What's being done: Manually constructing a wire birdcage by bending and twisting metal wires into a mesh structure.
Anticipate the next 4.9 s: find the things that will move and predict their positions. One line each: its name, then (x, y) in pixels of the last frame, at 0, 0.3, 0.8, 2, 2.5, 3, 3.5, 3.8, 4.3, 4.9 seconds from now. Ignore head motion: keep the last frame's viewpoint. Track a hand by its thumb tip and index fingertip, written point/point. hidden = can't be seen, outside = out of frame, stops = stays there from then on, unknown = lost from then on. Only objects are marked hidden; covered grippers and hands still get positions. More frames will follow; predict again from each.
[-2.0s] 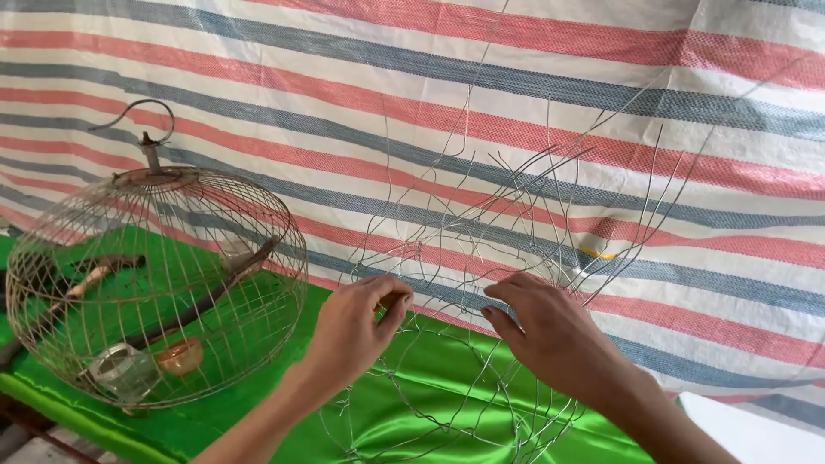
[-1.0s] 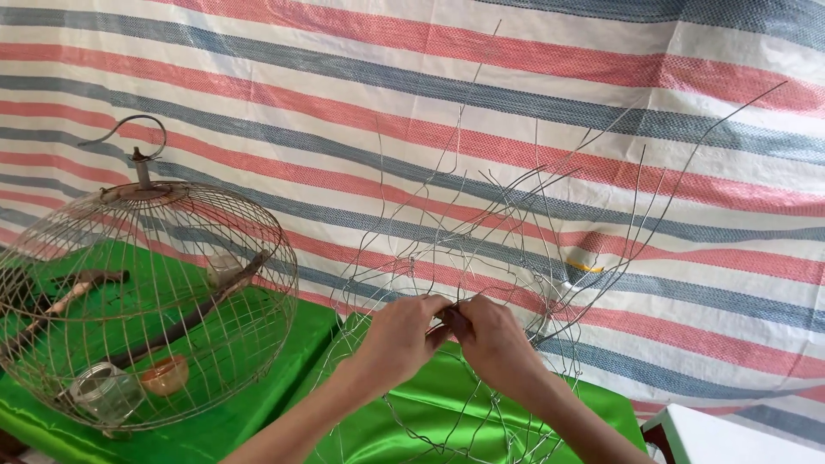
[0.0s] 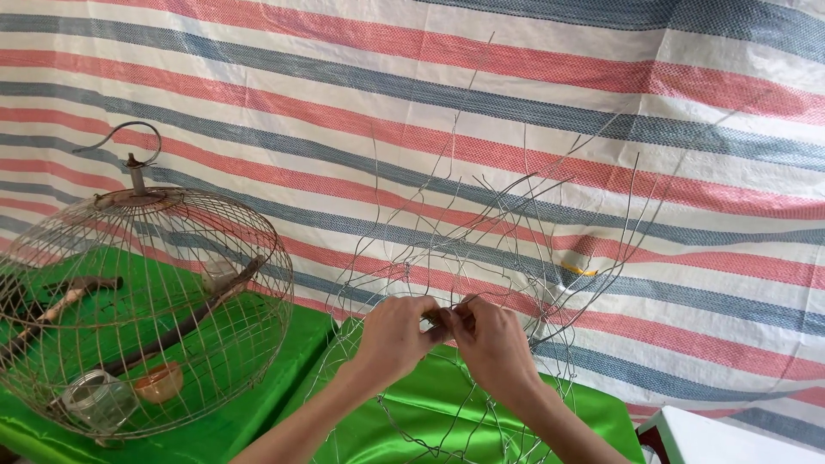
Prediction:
unfinished silver wire cage frame: (447, 348) (447, 347) (446, 344) (440, 337) stops
left hand: (457, 330)/(446, 324) (454, 324)/(446, 322) (452, 324)/(439, 323) (431, 299)/(424, 308) (434, 290)/(448, 272) (446, 279)/(448, 277) (442, 283)/(448, 279) (454, 287)/(456, 283) (442, 286)/(450, 275) (442, 284)/(458, 277)
right hand: (447, 317)/(451, 326) (446, 310)/(459, 330) (443, 303)/(456, 329) (477, 281)/(488, 253) (489, 257)/(473, 248) (493, 241)/(480, 237) (496, 238)/(475, 214) (486, 230)/(473, 229) (506, 218)/(491, 205) (502, 216)/(484, 191)

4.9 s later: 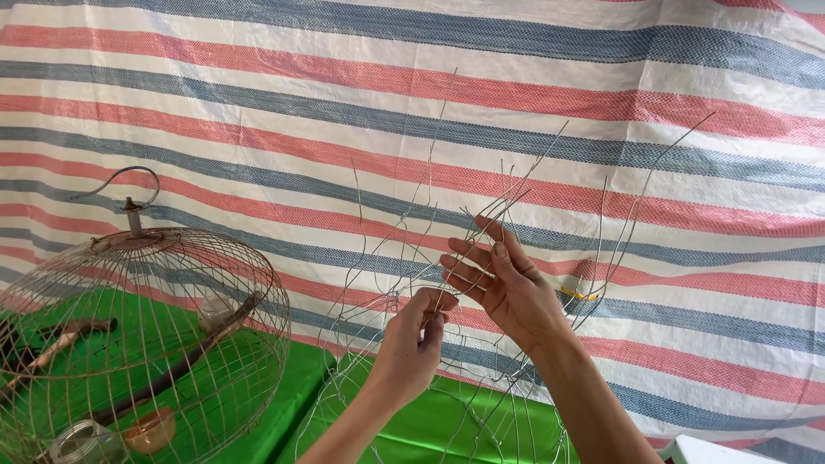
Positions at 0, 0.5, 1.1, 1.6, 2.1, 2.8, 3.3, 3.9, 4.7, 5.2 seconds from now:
left hand: (440, 320)/(455, 312) (439, 316)/(454, 296) (431, 329)/(453, 292) (414, 343)/(407, 316) (410, 335)/(411, 338) (414, 333)/(411, 344) (415, 334)/(411, 345) (415, 334)/(413, 342) stops
right hand: (497, 249)/(478, 224) (492, 241)/(472, 225) (455, 263)/(482, 232) (450, 260)/(481, 232) (446, 253)/(479, 233) (492, 223)/(488, 260) (498, 214)/(485, 253) (500, 214)/(484, 252) (505, 212)/(476, 245) (487, 271)/(504, 249)

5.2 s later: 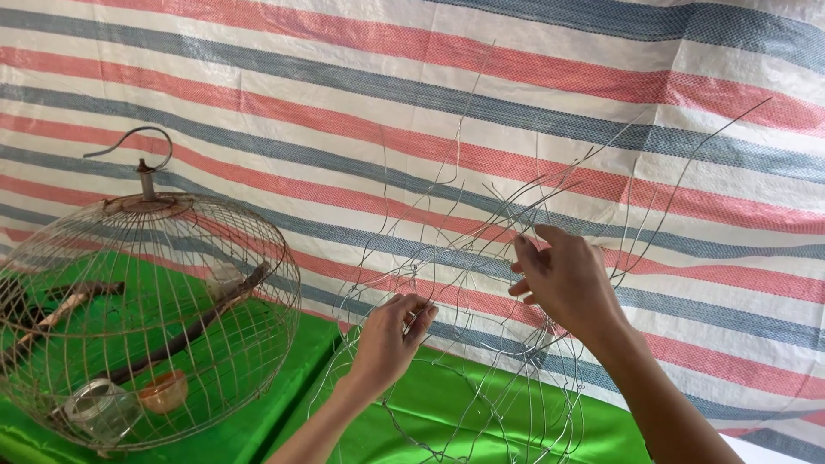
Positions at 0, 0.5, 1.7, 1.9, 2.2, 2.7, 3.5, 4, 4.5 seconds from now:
unfinished silver wire cage frame: (462, 339) (460, 355) (450, 347) (450, 349) (456, 356) (453, 362) (469, 369) (481, 374) (492, 379)
left hand: (431, 312)/(430, 314) (353, 318)/(351, 298) (329, 350)/(339, 349) (328, 351)/(338, 350) (318, 362)/(329, 357) (304, 401)/(333, 399) (320, 463)/(323, 427) unknown
right hand: (512, 250)/(528, 230) (679, 330)/(656, 315) (552, 343)/(561, 314) (552, 341)/(562, 313) (589, 349)/(602, 330) outside/(579, 447) outside unknown

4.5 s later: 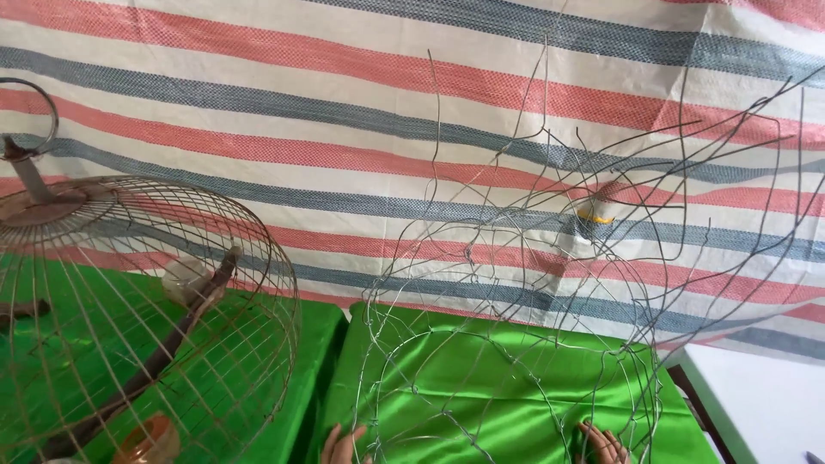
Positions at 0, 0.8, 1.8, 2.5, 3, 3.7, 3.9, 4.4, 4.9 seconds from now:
unfinished silver wire cage frame: (513, 335) (496, 339) (501, 343) (498, 342) (492, 340) stops
left hand: outside/(367, 427) (369, 463)/(365, 441) (379, 461)/(368, 445) stops
right hand: (573, 452)/(579, 421) (768, 350)/(738, 320) (643, 282)/(635, 249) (640, 281)/(636, 244) (637, 279)/(632, 239) (630, 269)/(619, 232) (635, 272)/(622, 233) (631, 275)/(633, 236) (620, 266)/(633, 231)

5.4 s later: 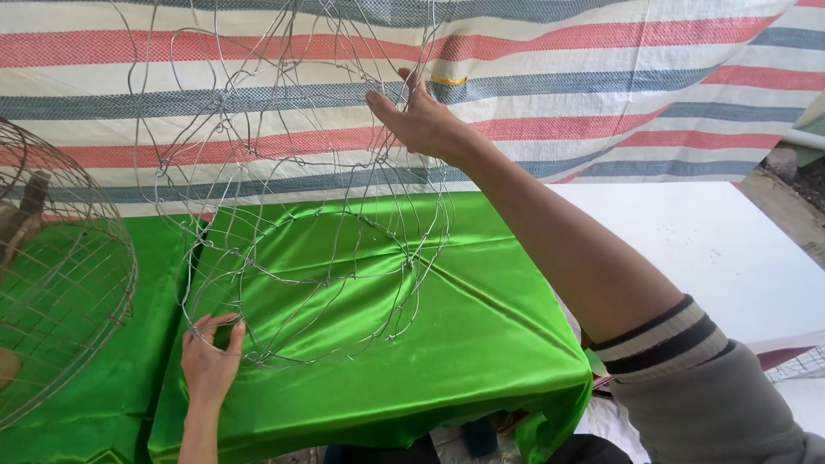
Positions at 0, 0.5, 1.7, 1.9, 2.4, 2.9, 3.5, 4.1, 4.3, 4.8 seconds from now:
unfinished silver wire cage frame: (305, 196) (312, 203) (313, 215) (321, 210) (309, 190) (309, 191) (307, 199) stops
left hand: (244, 324)/(234, 318) (235, 322)/(233, 320) (203, 313)/(184, 284) (225, 331)/(175, 280) (174, 208)/(138, 190) (185, 205)/(134, 190) (184, 216)/(123, 191) (149, 206)/(63, 166) (81, 127)/(70, 75) (183, 83)/(154, 44)
right hand: (367, 94)/(401, 68) (417, 146)/(444, 75) (426, 185)/(440, 149) (429, 185)/(443, 149) (411, 92)/(414, 70) (403, 74)/(387, 67) (395, 82)/(375, 64) (392, 86)/(370, 67) stops

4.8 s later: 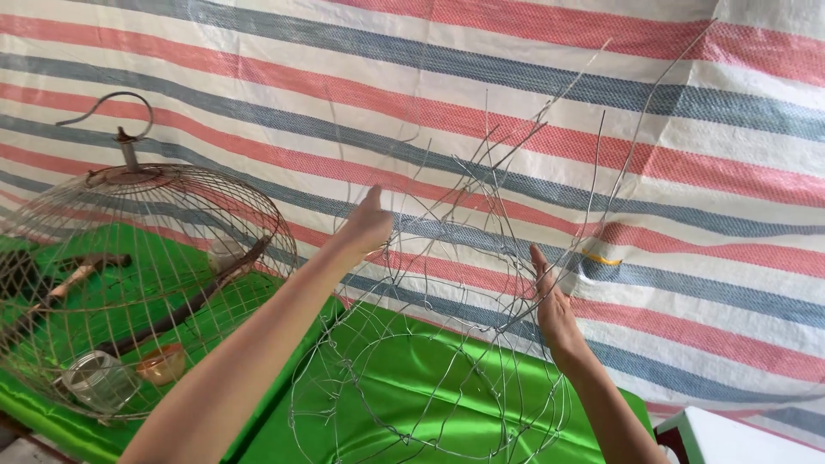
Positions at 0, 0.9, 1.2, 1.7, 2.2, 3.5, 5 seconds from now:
left hand: (389, 220)/(382, 191) (401, 189)/(370, 214) (377, 173)/(362, 211) (390, 174)/(375, 204) (377, 174)/(368, 205) (360, 160)/(368, 184) (384, 225)/(378, 240)
right hand: (546, 266)/(531, 243) (548, 277)/(532, 249) (544, 278)/(528, 250) (549, 269)/(524, 243) (546, 267)/(524, 243) (540, 286)/(525, 262) (554, 273)/(535, 249)

